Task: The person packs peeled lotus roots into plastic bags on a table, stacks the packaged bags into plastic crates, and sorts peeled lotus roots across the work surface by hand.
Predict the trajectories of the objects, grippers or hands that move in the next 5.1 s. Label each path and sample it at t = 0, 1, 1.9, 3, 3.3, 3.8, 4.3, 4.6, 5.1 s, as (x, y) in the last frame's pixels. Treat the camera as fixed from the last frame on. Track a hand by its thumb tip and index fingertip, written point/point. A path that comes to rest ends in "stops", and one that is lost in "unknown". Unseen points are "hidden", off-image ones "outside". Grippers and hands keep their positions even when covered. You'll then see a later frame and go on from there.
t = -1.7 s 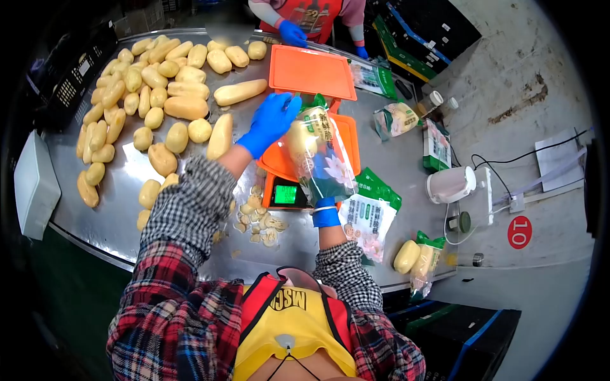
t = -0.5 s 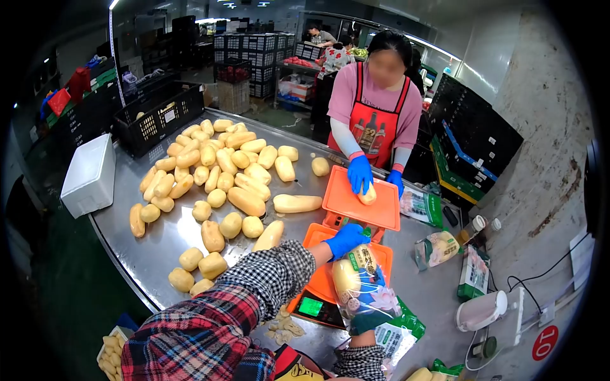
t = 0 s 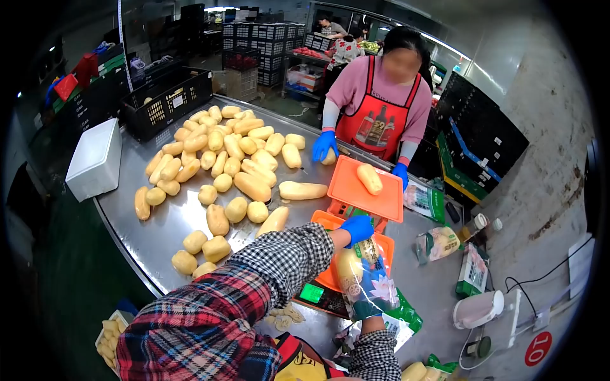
printed plastic bag of lotus roots: (364, 273) (357, 270) (353, 262) hidden hidden hidden hidden hidden hidden
long peeled lotus root: (142, 203) (142, 203) (142, 203) (142, 203) (142, 203) (142, 203) (146, 215) (154, 220) (205, 231)
left hand: (370, 229)/(367, 227) (374, 235)/(368, 216) (326, 305)/(345, 278) unknown
right hand: (361, 264)/(367, 254) (367, 278)/(360, 268) (333, 273)/(342, 262) unknown

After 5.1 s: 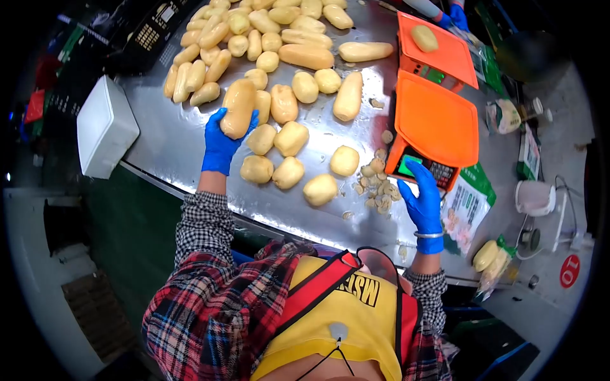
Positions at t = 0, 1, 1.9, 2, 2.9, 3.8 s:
green-topped printed plastic bag: (465, 210) (465, 210) (464, 207) (462, 208) (486, 238) (435, 111)
long peeled lotus root: (238, 108) (451, 194) (477, 267) (477, 269) (472, 259) (441, 115)
left hand: (227, 110)/(242, 99) (438, 203)/(428, 188) (442, 247)/(455, 238) (441, 241)/(450, 236) (466, 265)/(470, 265) (434, 169)/(444, 134)
right hand: (398, 184)/(407, 162) (443, 218)/(459, 199) (471, 283)/(468, 265) (470, 284)/(468, 266) (463, 269)/(460, 262) (445, 146)/(439, 140)

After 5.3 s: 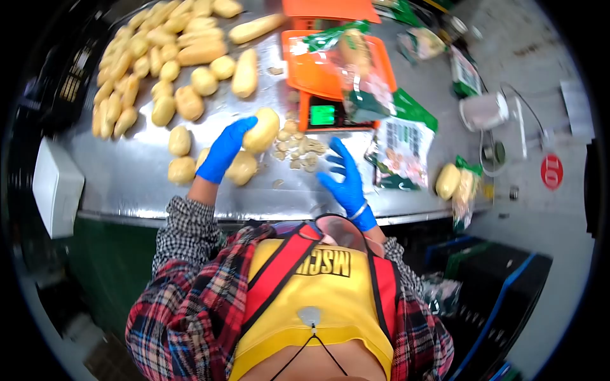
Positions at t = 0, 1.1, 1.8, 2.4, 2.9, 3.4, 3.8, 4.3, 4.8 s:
green-topped printed plastic bag: (353, 71) (351, 63) (348, 70) (353, 73) (378, 70) (411, 351) outside hidden hidden
long peeled lotus root: (355, 55) (355, 55) (350, 49) (369, 60) hidden hidden hidden hidden hidden
short plump peeled lotus root: (260, 130) (369, 108) (347, 77) (339, 63) hidden hidden hidden hidden hidden
left hand: (255, 125)/(258, 122) (350, 90)/(348, 105) (340, 108)/(339, 118) (339, 116)/(338, 128) (402, 92)/(398, 107) (413, 360)/(406, 351) (411, 341)/(405, 333) (390, 289)/(382, 284) (290, 152)/(284, 148)
right hand: (324, 176)/(337, 144) (365, 113)/(376, 94) (346, 103)/(349, 103) (347, 97)/(350, 86) (389, 254)/(402, 246) (409, 359)/(416, 357) outside (386, 367)/(386, 367) (429, 303)/(434, 299)

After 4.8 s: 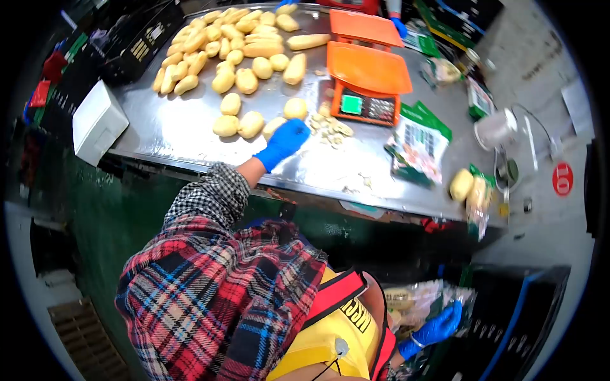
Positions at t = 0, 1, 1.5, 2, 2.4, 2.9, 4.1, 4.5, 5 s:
green-topped printed plastic bag: (419, 148) (419, 148) (419, 148) (423, 144) (439, 145) (436, 106) (385, 63) (378, 62) (392, 73)
thick orange-tinted peeled lotus root: (246, 81) (277, 80) (442, 175) (446, 181) (439, 185) (436, 158) (384, 72) (386, 70) (389, 65)
left hand: (308, 132)/(303, 131) (262, 73)/(288, 83) (425, 175)/(436, 157) (416, 172)/(413, 170) (437, 166)/(437, 164) (451, 154)/(451, 151) (385, 94)/(384, 86) (402, 101)/(403, 100) (213, 134)/(205, 125)
right hand: (451, 310)/(457, 305) (355, 152)/(356, 137) (447, 183)/(445, 176) (446, 192)/(447, 184) (432, 191)/(445, 186) (434, 161)/(444, 157) (388, 83)/(385, 81) (386, 87)/(386, 82) (394, 99)/(401, 85)

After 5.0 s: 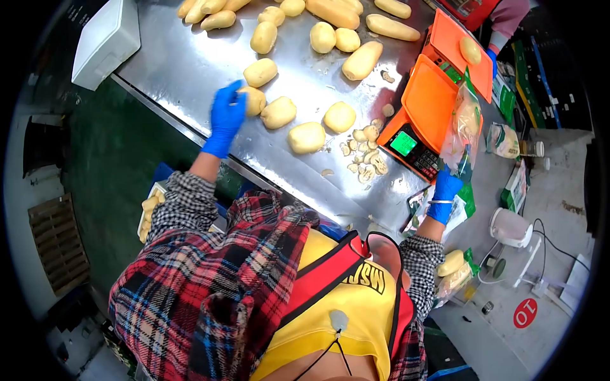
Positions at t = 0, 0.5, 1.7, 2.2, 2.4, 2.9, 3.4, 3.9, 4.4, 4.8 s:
thick orange-tinted peeled lotus root: (465, 119) (459, 96) stops
pale oval peeled lotus root: (322, 37) (322, 37) (322, 36) (321, 64) (332, 63) (330, 74) (336, 87) (345, 86) (355, 86) (372, 102)
oval peeled lotus root: (264, 37) (264, 37) (279, 42) (292, 61) stops
small round peeled lotus root: (271, 17) (271, 17) (271, 17) (277, 16) (281, 22) (278, 42) stops
long peeled lotus root: (216, 2) (216, 2) (216, 2) (216, 2) (216, 2) (216, 2) (217, 5) (210, 34) (221, 48) (222, 41)
tapered peeled lotus root: (218, 20) (218, 20) (218, 20) (218, 20) (218, 20) (218, 20) (218, 20) (224, 33) (240, 21) (240, 21)
left hand: (247, 98)/(242, 85) (238, 103)/(229, 91) (283, 53)/(281, 34) (282, 21)/(277, 3) (284, 28)/(282, 10) (282, 40)/(282, 19) (220, 8)/outside (190, 25)/(201, 32) (203, 48)/(212, 67) (228, 48)/(224, 58)
right hand: (448, 155)/(463, 147) (401, 187)/(409, 180) (312, 40)/(323, 17) (321, 54)/(331, 45) (346, 53)/(329, 51) (332, 63)/(335, 59) (338, 77)/(344, 69) (354, 75)/(345, 73) (371, 84)/(350, 72) (378, 111)/(395, 90)

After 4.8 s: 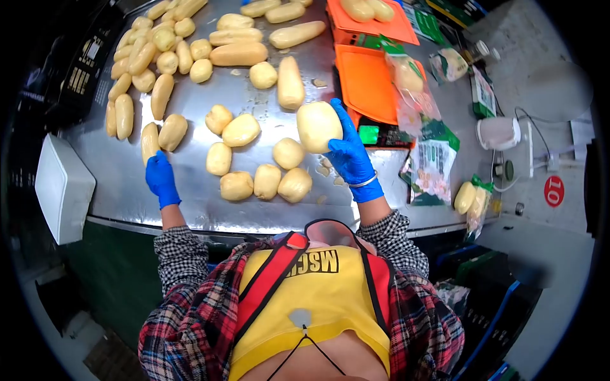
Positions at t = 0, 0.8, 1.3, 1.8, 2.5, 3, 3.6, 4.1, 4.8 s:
green-topped printed plastic bag: (410, 88) (372, 74) (358, 63) (341, 63) (340, 65) (344, 66) (344, 70) (343, 73) (341, 54)
thick orange-tinted peeled lotus root: (408, 76) (408, 76) (408, 76) (408, 76) (345, 46) (356, 47) (355, 48) (354, 47) hidden
pale oval peeled lotus root: (319, 127) (405, 145) (382, 97) (340, 63) (327, 58) (331, 56) (328, 53) (327, 46) hidden
long peeled lotus root: (150, 143) (133, 145) (133, 145) (133, 145) (133, 145) (133, 145) (133, 145) (133, 145) hidden
left hand: (161, 151)/(163, 160) (383, 113)/(384, 67) (366, 102)/(382, 76) (343, 105)/(338, 72) (343, 87)/(328, 48) (359, 101)/(361, 88) (323, 111)/(317, 74) (329, 124)/(310, 101) (363, 77)/(368, 96)
right hand: (333, 142)/(333, 105) (403, 155)/(402, 143) (384, 101)/(378, 90) (341, 92)/(342, 82) (334, 80)/(339, 63) (340, 87)/(346, 70) (327, 83)/(330, 70) (334, 96)/(334, 83) (362, 285)/(373, 273)

